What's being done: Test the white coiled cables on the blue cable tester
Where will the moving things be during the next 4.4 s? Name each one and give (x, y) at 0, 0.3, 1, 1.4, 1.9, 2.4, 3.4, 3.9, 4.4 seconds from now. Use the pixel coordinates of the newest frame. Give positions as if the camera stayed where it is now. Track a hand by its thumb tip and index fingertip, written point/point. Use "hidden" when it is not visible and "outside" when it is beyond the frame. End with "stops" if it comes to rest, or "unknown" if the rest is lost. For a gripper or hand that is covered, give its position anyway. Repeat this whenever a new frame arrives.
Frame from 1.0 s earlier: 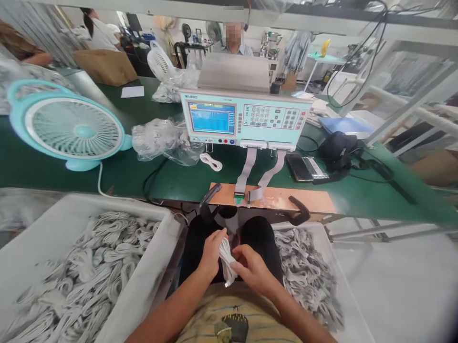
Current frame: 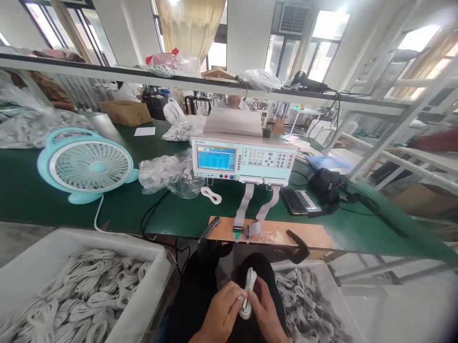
white coiled cable: (248, 291) (239, 305) (247, 263) (245, 262) (247, 262) (247, 261) (244, 256) hidden hidden
white coiled cable: hidden (226, 333) (233, 288) (230, 286) (224, 282) (223, 282) hidden hidden (236, 286)
left hand: (242, 300)/(251, 300) (242, 280)/(244, 280) (243, 251)/(243, 250) (241, 249)/(241, 251) (238, 247)/(237, 259) (238, 245)/(237, 257) unknown
right hand: (252, 290)/(253, 279) (246, 301)/(238, 297) (248, 249)/(247, 255) (247, 246)/(246, 253) (246, 244)/(246, 252) (245, 243)/(245, 250) (245, 242)/(243, 247) unknown

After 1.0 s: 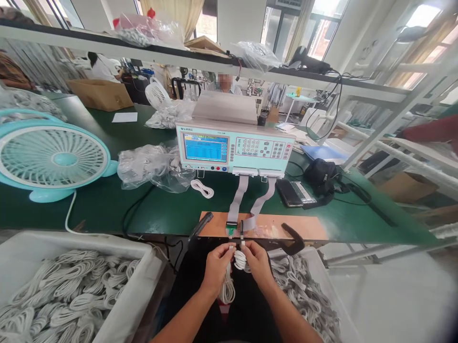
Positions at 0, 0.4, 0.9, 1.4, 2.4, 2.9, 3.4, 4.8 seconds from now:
white coiled cable: (227, 286) (224, 284) (218, 280) (216, 281) hidden hidden (230, 285) (235, 276)
left hand: (237, 248)/(237, 245) (235, 245)/(236, 246) (232, 243)/(230, 256) (232, 241)/(231, 254) unknown

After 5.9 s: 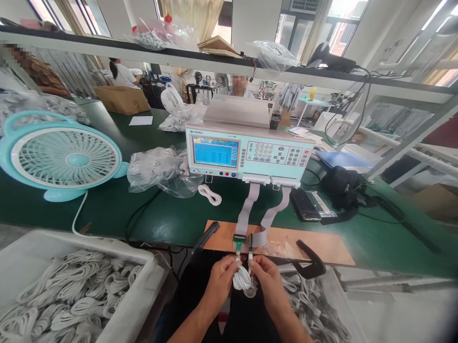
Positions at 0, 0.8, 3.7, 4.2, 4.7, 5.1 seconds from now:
bunch of white coiled cables: hidden hidden hidden hidden (208, 300) (230, 308)
right hand: (250, 259)/(251, 270) (250, 259)/(245, 257) unknown

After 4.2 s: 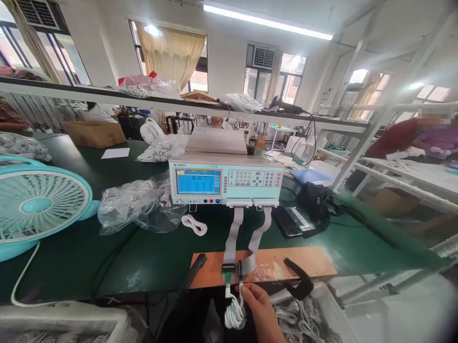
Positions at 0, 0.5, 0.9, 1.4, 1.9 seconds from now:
right hand: (243, 286)/(238, 295) (244, 287)/(239, 294) (242, 285)/(242, 297) outside outside

